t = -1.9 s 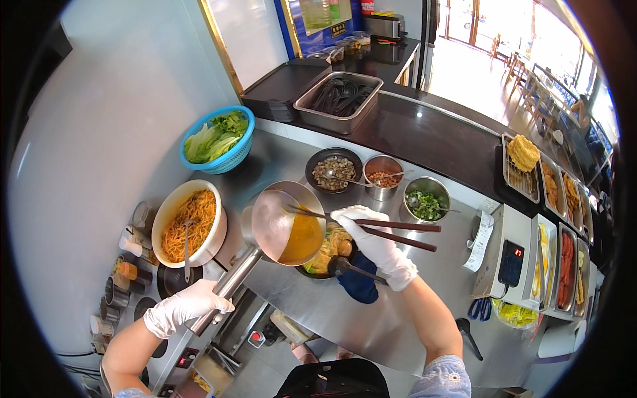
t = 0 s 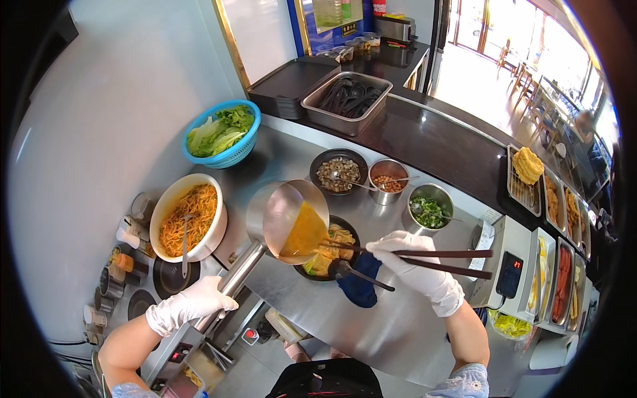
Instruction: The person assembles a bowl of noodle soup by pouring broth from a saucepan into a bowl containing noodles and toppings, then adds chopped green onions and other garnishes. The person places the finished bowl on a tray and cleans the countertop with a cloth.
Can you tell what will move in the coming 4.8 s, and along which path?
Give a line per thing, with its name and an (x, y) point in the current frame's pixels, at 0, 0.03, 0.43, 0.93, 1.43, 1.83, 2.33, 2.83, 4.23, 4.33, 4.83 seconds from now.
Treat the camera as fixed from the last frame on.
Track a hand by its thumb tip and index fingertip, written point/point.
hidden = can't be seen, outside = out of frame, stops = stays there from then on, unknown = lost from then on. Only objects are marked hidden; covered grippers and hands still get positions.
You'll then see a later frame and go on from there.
pair of long dark chopsticks: (408, 257) (408, 254) (373, 247) (370, 247) (376, 234) (403, 253) (422, 262) (371, 256) (392, 261) (374, 257) (382, 254)
right hand: (373, 253)/(365, 246) (377, 248)/(370, 242) (346, 245)/(343, 238) (344, 247)/(339, 242) (352, 232)/(347, 224) (375, 250)/(370, 241) (401, 256)/(395, 252) (348, 252)/(344, 246) (366, 260)/(360, 251) (349, 257)/(342, 248) (355, 253)/(350, 242)

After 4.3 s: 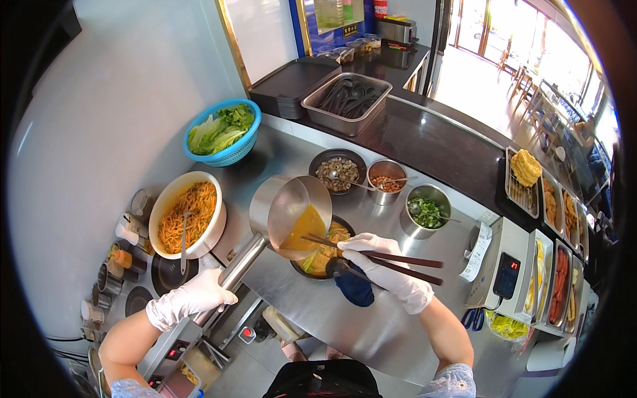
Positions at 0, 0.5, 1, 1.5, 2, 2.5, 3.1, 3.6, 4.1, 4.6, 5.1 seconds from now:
steel saucepan of broth: (292, 217) (289, 215) (290, 216) (290, 213) (278, 209) (276, 219) (285, 210) (282, 219) (287, 218) stops
pair of long dark chopsticks: (371, 256) (380, 252) (387, 260) (416, 257) (384, 266) (393, 259) (419, 264) (436, 267) (368, 248) (403, 268) (424, 265)
left hand: (237, 301)/(230, 294) (236, 299)/(228, 294) (235, 298)/(227, 294) (234, 298)/(227, 296) (224, 305)/(228, 304) (227, 311)/(232, 309) (233, 304)/(237, 302) (239, 311)/(236, 307) (240, 309)/(236, 305) (241, 305)/(233, 297) (237, 311)/(237, 307)
right hand: (347, 255)/(340, 246) (353, 251)/(347, 240) (363, 260)/(358, 253) (393, 249)/(388, 244) (359, 260)/(358, 257) (369, 252)/(368, 250) (399, 256)/(394, 252) (424, 254)/(418, 251) (351, 243)/(344, 233) (384, 261)/(379, 252) (416, 258)/(411, 252)

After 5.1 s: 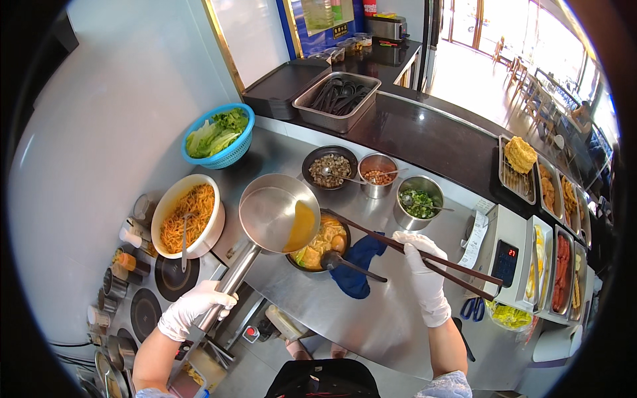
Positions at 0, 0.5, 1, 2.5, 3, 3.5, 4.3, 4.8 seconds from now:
steel saucepan of broth: (280, 213) (256, 247) (195, 300) (138, 312) stops
pair of long dark chopsticks: (414, 253) (342, 266) (205, 310) (73, 329) (70, 323) (72, 317) (193, 320) (238, 302)
left hand: (234, 303)/(234, 301) (231, 331)/(237, 329) (214, 378)/(223, 375) (161, 390)/(162, 388) (163, 384)/(164, 382) (163, 382)/(165, 380) (124, 358)/(127, 355) (125, 354)/(127, 351)
right hand: (405, 246)/(399, 240) (403, 250)/(396, 244) (323, 255)/(315, 257) (140, 327)/(132, 323) (135, 325)/(133, 323) (134, 310)/(132, 310) (308, 277)/(309, 270) (329, 256)/(332, 256)

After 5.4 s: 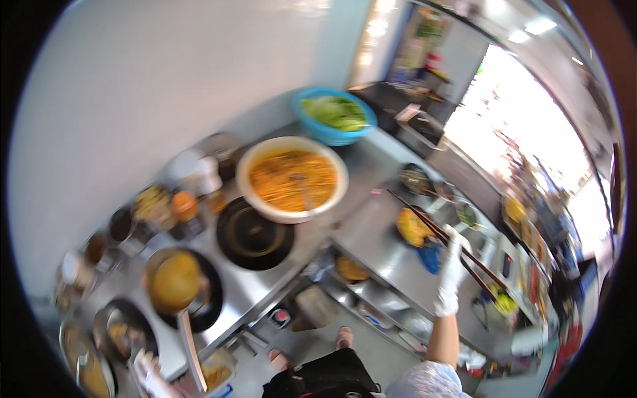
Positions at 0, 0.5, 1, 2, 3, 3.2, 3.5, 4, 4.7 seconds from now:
pair of long dark chopsticks: (446, 243) (154, 314) (205, 302) (368, 216) stops
steel container of chopped green onions: (464, 216) (464, 216) (464, 216) (462, 218) (446, 199) (436, 192) (427, 188) (412, 185) (400, 184)
small metal green onion spoon: hidden hidden hidden (464, 220) (453, 208) (449, 194) (435, 195) (425, 192) (437, 212)
left hand: (142, 355)/(141, 348) (163, 391)/(160, 387) (139, 383)/(129, 377) (444, 223)/(439, 225) (418, 207)/(418, 209) (407, 202)/(406, 204) (397, 198)/(396, 200) (383, 196)/(380, 199) (370, 195)/(369, 198)
right hand: (450, 236)/(442, 233) (204, 314)/(190, 307) (212, 299)/(196, 282) (463, 226)/(462, 224) (455, 218)/(451, 216) (445, 215)/(445, 205) (432, 206)/(430, 201) (433, 196)/(424, 197) (442, 224)/(437, 222)

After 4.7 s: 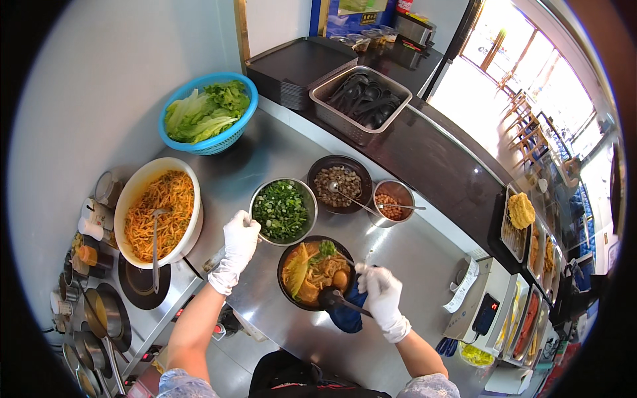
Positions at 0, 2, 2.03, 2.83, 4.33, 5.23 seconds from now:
steel container of chopped green onions: (284, 211) (395, 247) (402, 250) (434, 240) stops
small metal green onion spoon: (345, 260) (413, 253) (419, 255) (449, 243) stops
small metal peanut spoon: (402, 207) (402, 207) (402, 207) (397, 213) (398, 219) (364, 276)
left hand: (255, 221)/(251, 227) (350, 248)/(347, 252) (364, 252)/(359, 256) (380, 261)/(377, 261) (267, 280)/(275, 282) (258, 288)/(265, 289)
right hand: (363, 273)/(355, 268) (449, 254)/(460, 242) (460, 250)/(476, 237) (415, 225)/(417, 227) (411, 224)/(407, 229) (383, 292)/(377, 283)

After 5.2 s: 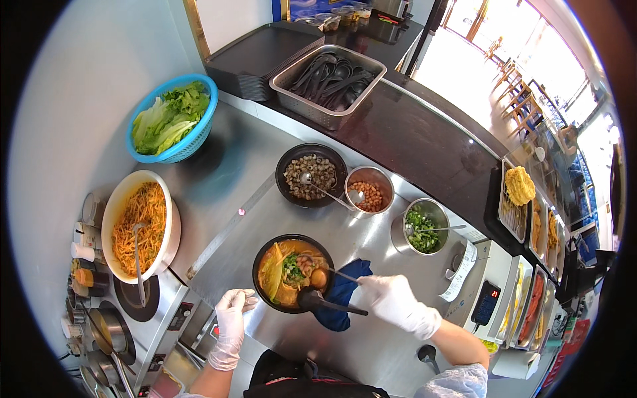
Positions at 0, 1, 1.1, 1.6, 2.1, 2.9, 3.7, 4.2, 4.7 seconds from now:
small metal peanut spoon: (342, 275) (383, 205) (386, 202) (350, 254) (388, 203) (387, 183) stops
long metal topping spoon: (327, 194) (327, 194) (327, 194) (327, 194) (327, 194) (323, 187) (335, 169) (333, 179) (324, 180)
left hand: (239, 292)/(246, 292) (237, 296)/(244, 298) (237, 296)/(245, 297) (241, 298)/(246, 299) (237, 299)/(242, 299) (286, 199)/(285, 203) (292, 187)/(294, 193) (287, 188)/(291, 188) (291, 187)/(289, 189)
right hand: (366, 290)/(359, 281) (399, 210)/(396, 214) (403, 209)/(402, 212) (390, 265)/(382, 266) (408, 221)/(408, 219) (340, 194)/(341, 190) (354, 176)/(349, 177) (357, 177)/(349, 180) (349, 178)/(340, 181)

